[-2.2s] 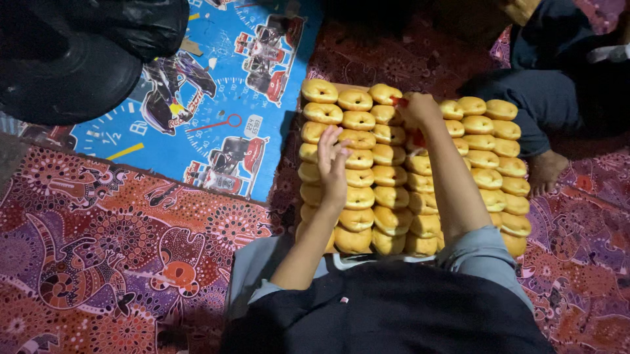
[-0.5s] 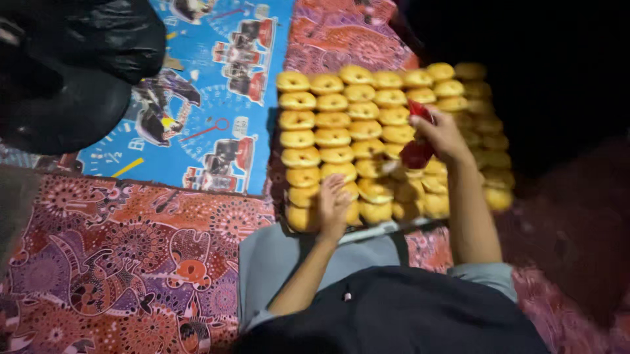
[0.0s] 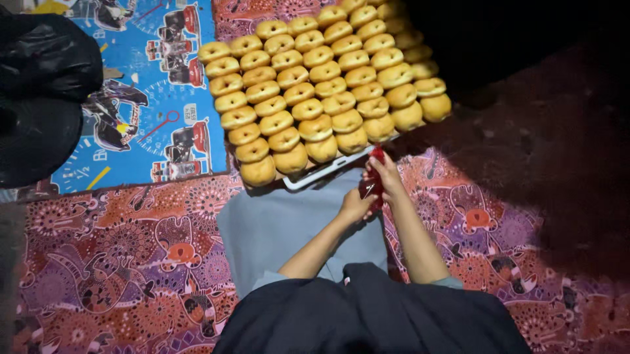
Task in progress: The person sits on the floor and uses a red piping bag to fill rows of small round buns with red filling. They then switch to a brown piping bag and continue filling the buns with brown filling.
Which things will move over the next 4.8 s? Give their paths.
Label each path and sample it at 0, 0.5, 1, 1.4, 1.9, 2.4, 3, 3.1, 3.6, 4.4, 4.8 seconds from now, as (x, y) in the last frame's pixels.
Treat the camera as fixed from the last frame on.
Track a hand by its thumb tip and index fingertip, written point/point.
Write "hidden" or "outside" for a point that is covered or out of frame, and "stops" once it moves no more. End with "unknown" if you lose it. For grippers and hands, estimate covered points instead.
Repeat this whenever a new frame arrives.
red piping bag: (372, 183) (380, 216) (373, 213) (367, 213) (356, 206) (356, 200) (355, 196) (355, 196) (353, 199) (365, 185) (366, 171)
board stacked with round buns: (323, 87) (324, 89) (331, 86) (315, 98) (311, 107) stops
left hand: (375, 196)/(373, 201) (262, 186)/(266, 183) (278, 173)/(273, 177) (244, 179)/(238, 181) (366, 222)/(353, 207) (363, 208)/(360, 213) (362, 196)/(361, 203) (362, 196)/(361, 204) (361, 199)/(361, 205) (366, 197)/(366, 198) (375, 185)/(360, 171)
right hand: (372, 159)/(371, 154) (392, 185)/(388, 182) (381, 182)/(376, 177) (372, 185)/(365, 180) (352, 183)/(351, 177) (352, 173)/(351, 173) (349, 162)/(348, 170) (350, 162)/(350, 171) (355, 164)/(358, 177) (351, 165)/(358, 158) (354, 141)/(359, 142)

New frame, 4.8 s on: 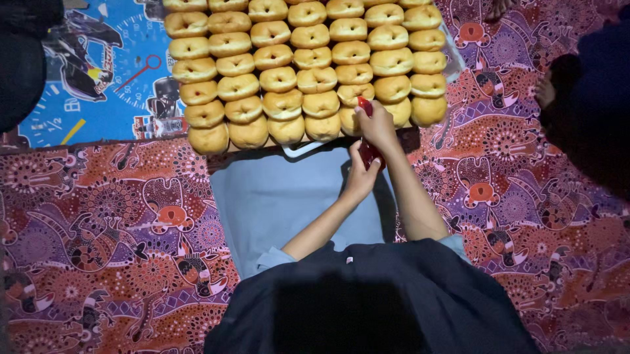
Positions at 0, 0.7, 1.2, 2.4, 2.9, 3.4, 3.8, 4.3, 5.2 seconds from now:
red piping bag: (368, 143) (366, 139) (370, 136) (390, 120) (392, 119) (394, 120) (382, 89) stops
left hand: (377, 160)/(361, 142) (373, 154)/(363, 140) (369, 156)/(366, 142) (401, 139)/(382, 118) (393, 128)/(382, 110) (396, 132)/(382, 114) (379, 115)/(369, 88) (394, 124)/(378, 97) (357, 122)/(347, 96)
right hand: (358, 108)/(364, 108) (356, 102)/(362, 116) (356, 128)/(366, 105) (365, 85)/(371, 85) (356, 82)/(372, 87) (362, 88)/(375, 89) (364, 94)/(376, 67) (377, 71)/(377, 61) (355, 58)/(369, 55)

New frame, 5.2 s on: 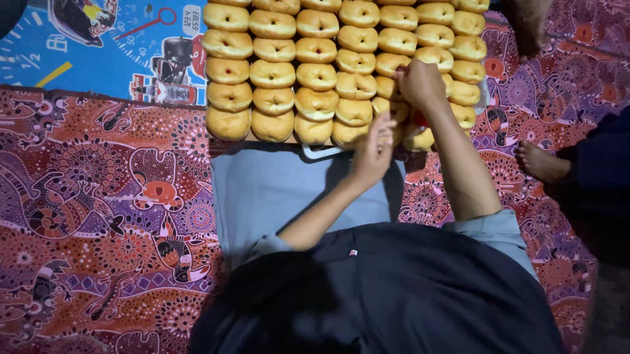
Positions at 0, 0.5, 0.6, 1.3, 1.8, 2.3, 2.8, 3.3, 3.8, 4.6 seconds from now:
red piping bag: (416, 110) (416, 110) (417, 110) (429, 79) (429, 80) (441, 69) (434, 53) (425, 58) (437, 56) (421, 159)
left hand: (388, 141)/(386, 113) (332, 108)/(324, 87) (332, 108)/(323, 86) (310, 101)/(302, 83) (301, 99)/(292, 81) (303, 102)/(294, 83) (285, 101)/(275, 83) (277, 103)/(265, 83) (293, 106)/(283, 86) (398, 182)/(396, 176)
right hand: (396, 73)/(409, 73) (399, 78)/(410, 80) (400, 79)/(410, 80) (405, 51)/(417, 49) (407, 52)/(419, 54) (415, 42)/(431, 48) (404, 27)/(421, 32) (399, 28)/(412, 35) (413, 36)/(424, 42) (408, 155)/(428, 140)

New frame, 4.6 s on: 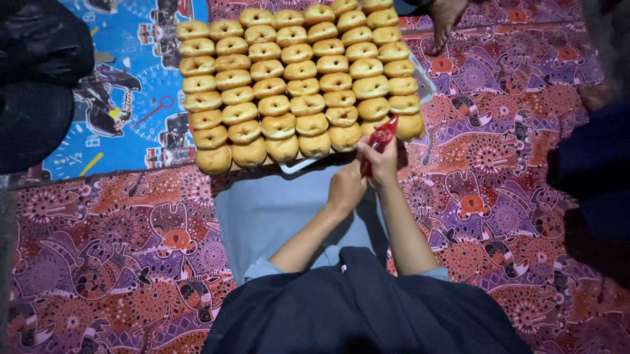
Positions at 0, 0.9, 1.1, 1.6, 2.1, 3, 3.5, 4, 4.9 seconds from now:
red piping bag: (376, 146) (352, 25) (341, 27) (339, 34) (340, 34) (339, 21) (339, 14) (379, 43) (390, 170)
left hand: (365, 172)/(362, 167) (193, 165)/(179, 156) (178, 147)/(164, 140) (187, 142)/(175, 131) (185, 144)/(174, 133) (180, 149)/(169, 139) (182, 151)/(170, 140) (290, 120)/(288, 105) (386, 204)/(386, 198)
right hand: (360, 144)/(376, 127) (332, 28)/(333, 22) (328, 29)/(334, 24) (328, 35)/(340, 34) (331, 34)/(343, 31) (329, 15)/(338, 9) (333, 15)/(342, 14) (371, 32)/(374, 32) (378, 164)/(389, 153)

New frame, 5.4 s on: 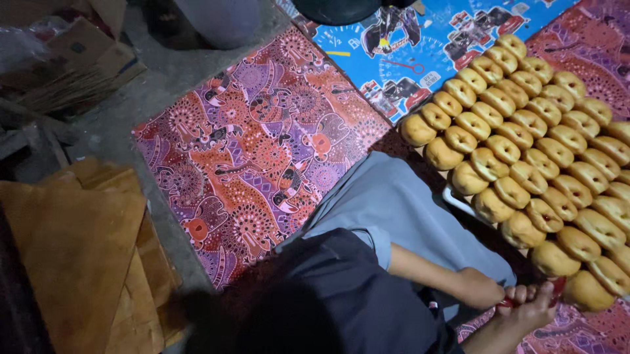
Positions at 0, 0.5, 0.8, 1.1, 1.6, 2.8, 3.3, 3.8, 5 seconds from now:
red piping bag: (527, 297) outside (543, 339) (535, 330) (532, 340) (583, 349) (577, 336) (582, 344) (562, 341)
left hand: (494, 305)/(492, 302) (388, 104)/(387, 100) (473, 205)/(486, 192) (512, 336)/(534, 312) (516, 351)/(512, 343) outside outside outside (533, 343)/(531, 337)
right hand: (553, 283)/(541, 291) (575, 335)/(587, 340) (567, 328)/(560, 328) (573, 322)/(570, 318) (563, 302)/(555, 307) (605, 303)/(609, 310) (599, 288)/(598, 297) (601, 294)/(594, 308) (584, 334)/(567, 332)

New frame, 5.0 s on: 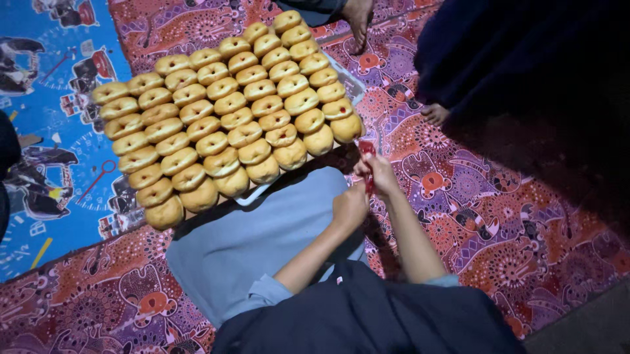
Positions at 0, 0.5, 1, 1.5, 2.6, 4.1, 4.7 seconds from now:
red piping bag: (368, 169) (374, 135) (386, 126) (383, 125) (379, 153) (391, 102) (356, 86)
left hand: (366, 190)/(362, 188) (381, 160)/(375, 155) (389, 141)/(385, 135) (386, 138)/(384, 132) (367, 163)/(372, 154) (372, 187)/(367, 171) (363, 188)/(365, 178)
right hand: (366, 153)/(364, 162) (356, 111)/(358, 116) (354, 108)/(359, 104) (351, 108)/(361, 109) (373, 166)/(365, 155) (357, 90)/(363, 89) (346, 91)/(352, 91)

